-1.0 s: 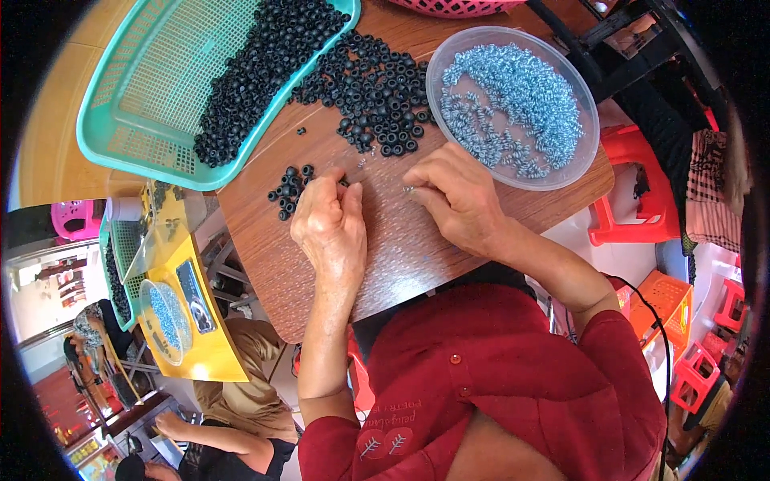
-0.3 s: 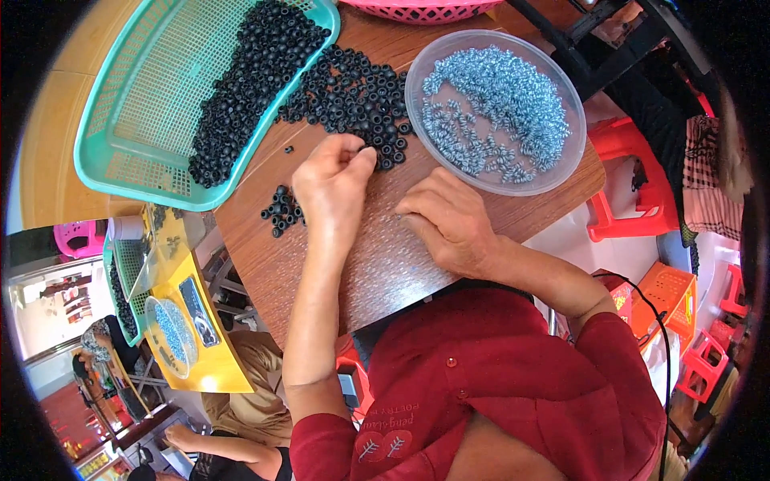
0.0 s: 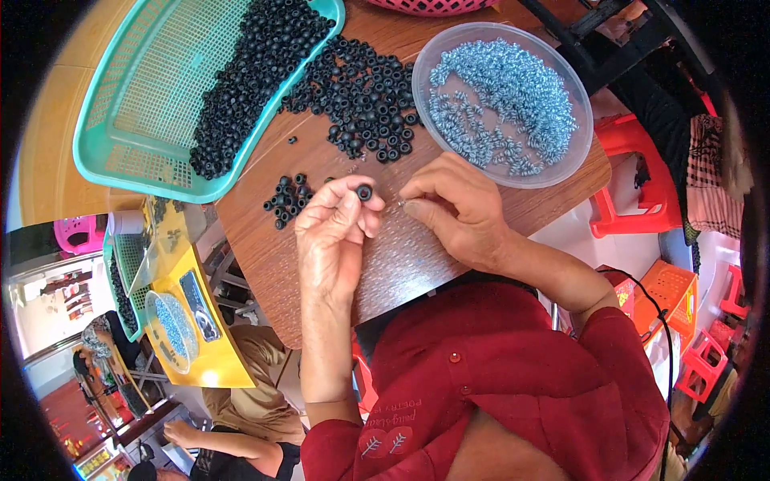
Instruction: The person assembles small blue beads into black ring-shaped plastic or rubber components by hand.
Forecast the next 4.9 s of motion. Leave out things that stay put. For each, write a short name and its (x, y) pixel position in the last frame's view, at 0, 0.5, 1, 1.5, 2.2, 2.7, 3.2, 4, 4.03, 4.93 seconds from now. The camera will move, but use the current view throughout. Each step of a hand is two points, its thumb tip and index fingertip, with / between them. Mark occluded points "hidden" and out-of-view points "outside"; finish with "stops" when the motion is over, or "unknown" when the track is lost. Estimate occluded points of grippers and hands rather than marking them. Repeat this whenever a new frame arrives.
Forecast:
black plastic ring: (363, 192) (375, 212) (370, 218) (381, 233) (369, 235) (342, 232) (376, 228) (398, 230) (398, 229) (406, 224)
small blue bead: (401, 202) (391, 211) (380, 220) hidden hidden hidden hidden hidden hidden hidden
left hand: (351, 193)/(364, 184) (369, 217)/(373, 201) (361, 226)/(365, 208) (380, 242)/(376, 223) (365, 241)/(367, 225) (337, 240)/(341, 225) (371, 239)/(370, 218) (400, 238)/(391, 222) (399, 238)/(391, 221) (397, 226)/(401, 214)
right hand: (413, 208)/(412, 195) (389, 218)/(390, 212) (393, 225)/(395, 214) (386, 241)/(388, 224) (298, 135)/(291, 132) (305, 156)/(296, 154) (392, 225)/(382, 218) (408, 222)/(409, 222) (407, 221)/(408, 221) (423, 233)/(416, 219)

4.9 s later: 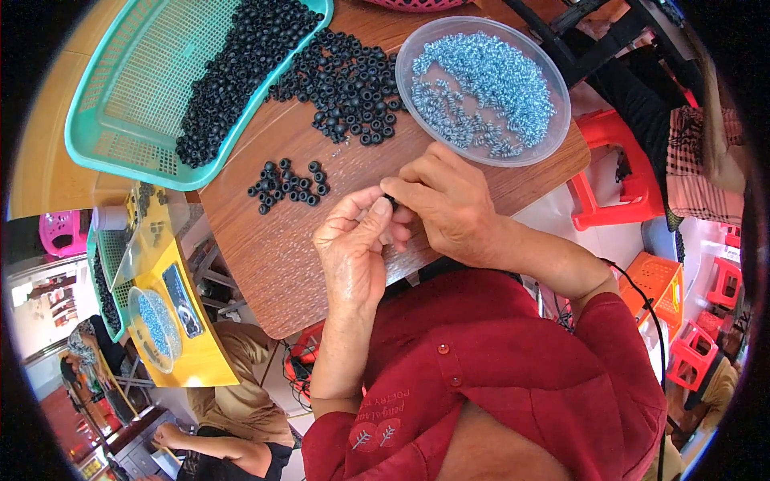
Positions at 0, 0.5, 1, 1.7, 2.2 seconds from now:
left hand: (381, 202)/(385, 192) (375, 201)/(380, 195) (380, 203)/(387, 195) (379, 203)/(398, 208) (385, 206)/(395, 207)
right hand: (407, 210)/(399, 194) (400, 224)/(389, 183) (402, 220)/(390, 185) (403, 216)/(393, 182) (403, 222)/(399, 207)

